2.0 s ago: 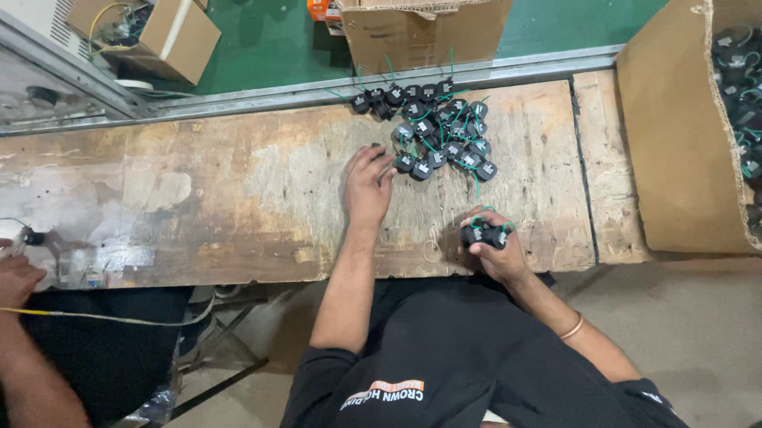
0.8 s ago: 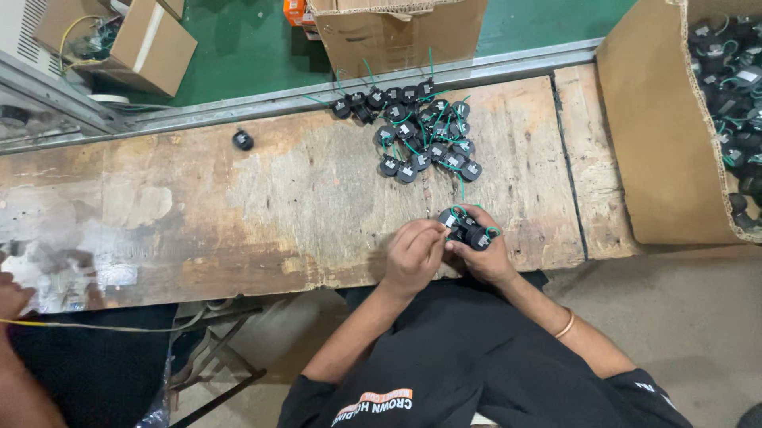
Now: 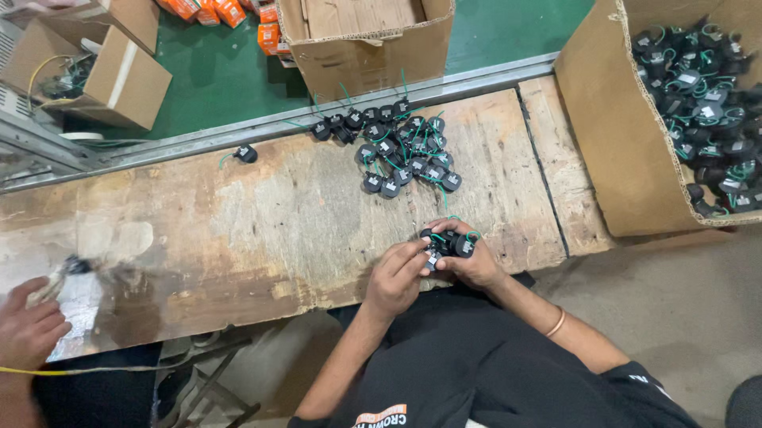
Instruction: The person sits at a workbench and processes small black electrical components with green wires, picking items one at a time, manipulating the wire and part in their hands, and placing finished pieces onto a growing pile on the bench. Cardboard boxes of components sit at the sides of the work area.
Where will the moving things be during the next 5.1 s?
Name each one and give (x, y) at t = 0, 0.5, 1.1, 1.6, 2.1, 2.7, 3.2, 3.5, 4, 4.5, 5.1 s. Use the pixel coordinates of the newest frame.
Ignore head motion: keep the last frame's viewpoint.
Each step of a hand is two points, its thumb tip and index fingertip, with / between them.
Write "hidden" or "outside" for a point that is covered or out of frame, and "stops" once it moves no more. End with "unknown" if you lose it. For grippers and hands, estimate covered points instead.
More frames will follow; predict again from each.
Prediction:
bunch of black components with green wires: (454, 244) (444, 255) (641, 222) hidden hidden hidden hidden hidden hidden hidden hidden
black component with green wire: (373, 182) (373, 182) (373, 182) (373, 182) (366, 219) (413, 256) (416, 263) (422, 260) stops
black component with green wire: (389, 188) (389, 188) (389, 188) (389, 188) (389, 188) (389, 188) (389, 188) (376, 209) (413, 253) (410, 259) hidden
left hand: (422, 266)/(424, 255) (416, 255)/(413, 256) (380, 247)/(371, 232) (370, 194)/(338, 159) (348, 214)/(338, 199) (402, 261)/(392, 258) (361, 199)/(353, 181) (362, 200)/(364, 191) (397, 240)/(397, 234) (395, 250)/(384, 244) (384, 206)/(378, 177)
right hand: (438, 267)/(435, 235) (424, 273)/(428, 242) (606, 238)/(642, 215) (584, 195)/(597, 184) (408, 264)/(401, 232) (398, 275)/(398, 259) (405, 274)/(394, 253) (407, 273)/(395, 253) (400, 270)/(394, 242) (401, 273)/(399, 248) (410, 269)/(398, 262)

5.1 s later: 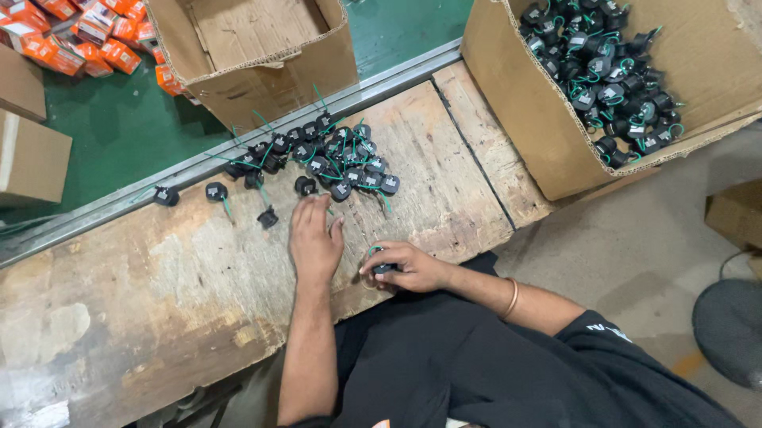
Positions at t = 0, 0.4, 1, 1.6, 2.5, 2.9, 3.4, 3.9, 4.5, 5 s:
black component with green wire: (305, 185) (303, 198) (300, 224) (380, 269) (392, 270) (393, 269) (406, 250) (407, 248) (403, 267) (402, 271)
black component with green wire: hidden hidden hidden hidden hidden hidden (341, 225) (312, 228) (386, 255) (379, 273)
black component with green wire: (341, 190) (341, 190) (341, 190) (341, 190) (341, 190) (351, 199) (360, 220) stops
bunch of black components with green wires: hidden hidden hidden (386, 263) (394, 266) (395, 267) (402, 247) (402, 243) (401, 265) (393, 267)
left hand: (338, 220)/(325, 193) (327, 220)/(334, 206) (299, 222)/(295, 216) (373, 264)/(376, 255) (346, 211)/(331, 187) (359, 215)/(342, 190) (335, 229)/(339, 214) (318, 232)/(299, 226) (388, 273)/(392, 257) (369, 260)/(357, 260)
right hand: (378, 277)/(365, 273) (377, 275)/(367, 275) (377, 271)/(367, 260) (382, 284)/(369, 256) (380, 293)/(386, 269) (379, 291)/(386, 268) (385, 264)/(379, 242) (385, 263)/(377, 229) (384, 284)/(377, 260) (385, 289)/(374, 267)

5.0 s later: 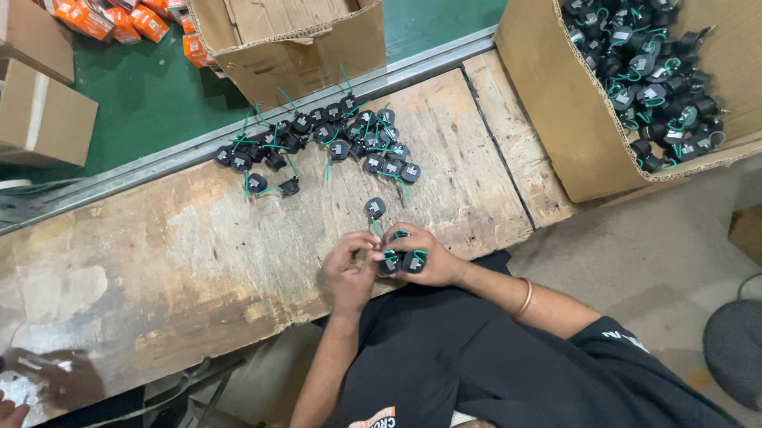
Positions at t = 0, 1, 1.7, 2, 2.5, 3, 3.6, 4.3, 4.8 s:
black component with green wire: (375, 208) (414, 235) (411, 248) (410, 237) (410, 227) hidden hidden hidden hidden
bunch of black components with green wires: (404, 257) (421, 240) (426, 234) (423, 230) (424, 222) (430, 227) (426, 229) (412, 230) (424, 229)
black component with green wire: (288, 187) (288, 187) (288, 187) (288, 187) (335, 229) (412, 246) (409, 250) hidden hidden
black component with green wire: (256, 183) (256, 183) (256, 183) (256, 183) (256, 183) (256, 183) (256, 183) (317, 242) (394, 254)
left hand: (380, 249)/(368, 247) (395, 232)/(395, 228) (381, 240)/(367, 230) (315, 194)/(288, 178) (336, 230)/(333, 222) (403, 235)/(405, 226) (368, 228)/(356, 226) (319, 223)/(314, 216) (400, 244)/(403, 235)
right hand: (393, 279)/(385, 255) (415, 253)/(401, 223) (424, 244)/(413, 223) (430, 235)/(414, 215) (434, 226)/(414, 205) (430, 243)/(422, 213) (427, 245)/(421, 212) (422, 241)/(400, 200) (414, 249)/(403, 205)

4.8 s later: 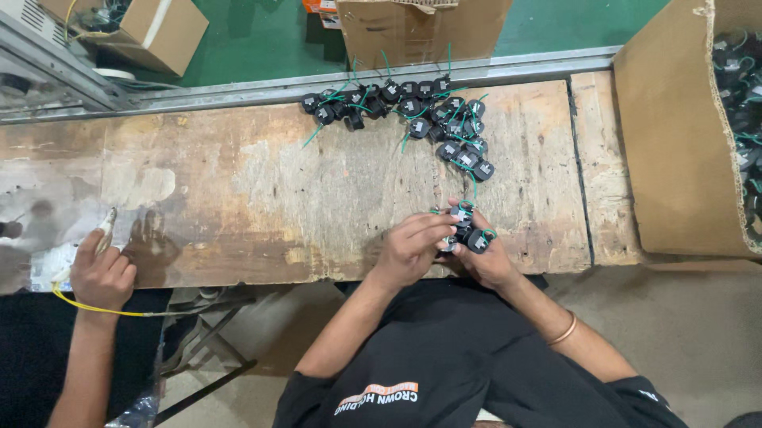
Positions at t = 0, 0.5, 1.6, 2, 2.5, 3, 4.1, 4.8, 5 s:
bunch of black components with green wires: (467, 232) (465, 237) (711, 207) hidden hidden hidden hidden hidden hidden
black component with green wire: (419, 127) (419, 127) (419, 127) (419, 127) (419, 127) (426, 167) (450, 224) (468, 219) (463, 223)
black component with green wire: (411, 107) (411, 107) (411, 107) (411, 107) (411, 107) (411, 107) (412, 109) (458, 208) (449, 213)
left hand: (443, 238)/(449, 230) (448, 245)/(439, 239) (413, 203)/(406, 187) (420, 188)/(406, 156) (407, 138)/(373, 118) (409, 154)/(408, 146) (414, 125)/(417, 116) (454, 198)/(454, 191) (459, 197)/(446, 190)
right hand: (452, 248)/(454, 202) (444, 258)/(449, 211) (661, 219)/(709, 182) (707, 169)/(738, 149) (426, 257)/(421, 247) (451, 231)/(457, 195) (446, 237)/(444, 211) (454, 221)/(458, 198) (447, 227)/(456, 203)

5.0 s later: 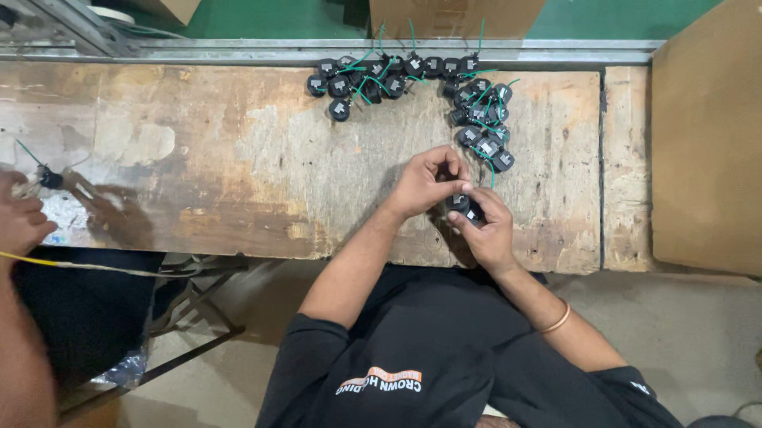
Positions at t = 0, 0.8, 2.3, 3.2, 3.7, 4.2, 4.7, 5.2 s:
black component with green wire: hidden (428, 134) (483, 223) (488, 220) (476, 228) (474, 230) hidden hidden
bunch of black components with green wires: hidden (481, 205) (480, 220) (482, 213) (471, 223) (470, 224) (490, 208) (473, 212)
black component with green wire: hidden (222, 116) (252, 111) hidden hidden hidden hidden hidden
black component with green wire: hidden hidden hidden (415, 168) (404, 168) (404, 168) (428, 191) (452, 215)
left hand: (469, 187)/(457, 178) (423, 129)/(425, 121) (265, 92)/(206, 85) (413, 150)/(411, 142) (463, 199)/(469, 192) (466, 213)/(449, 201) (415, 180)/(428, 176) (454, 193)/(455, 187)
right hand: (453, 216)/(464, 192) (463, 212)/(474, 180) (454, 222)/(467, 218) (459, 221)/(465, 186) (449, 228)/(459, 206) (447, 230)/(455, 205) (494, 215)/(486, 189) (468, 220)/(466, 191)

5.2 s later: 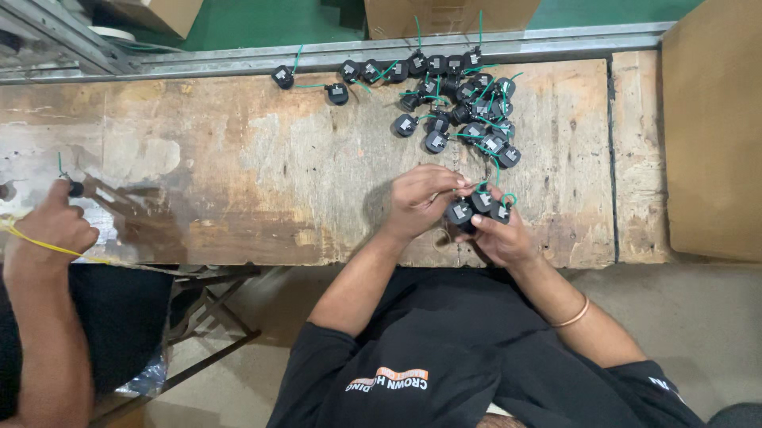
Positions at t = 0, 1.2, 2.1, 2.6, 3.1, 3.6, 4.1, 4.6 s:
bunch of black components with green wires: (481, 209) (489, 204) (493, 192) (498, 197) (491, 203) (475, 209) (472, 207) (482, 196)
black component with green wire: (435, 141) (435, 141) (451, 204) (479, 203) (468, 214) (453, 223) hidden hidden
black component with green wire: (405, 125) (405, 125) (405, 125) (405, 125) (405, 125) (406, 135) (464, 201) (471, 191)
left hand: (461, 191)/(461, 186) (477, 197)/(465, 186) (456, 186)/(453, 179) (463, 202)/(463, 191) (448, 170)/(437, 157) (413, 141)/(411, 122) (467, 190)/(473, 164) (461, 202)/(457, 191)
right hand: (477, 217)/(473, 187) (483, 213)/(483, 179) (497, 208)/(498, 170) (489, 214)/(507, 173) (483, 221)/(496, 182) (477, 220)/(470, 176) (464, 221)/(470, 170) (465, 211)/(481, 164)

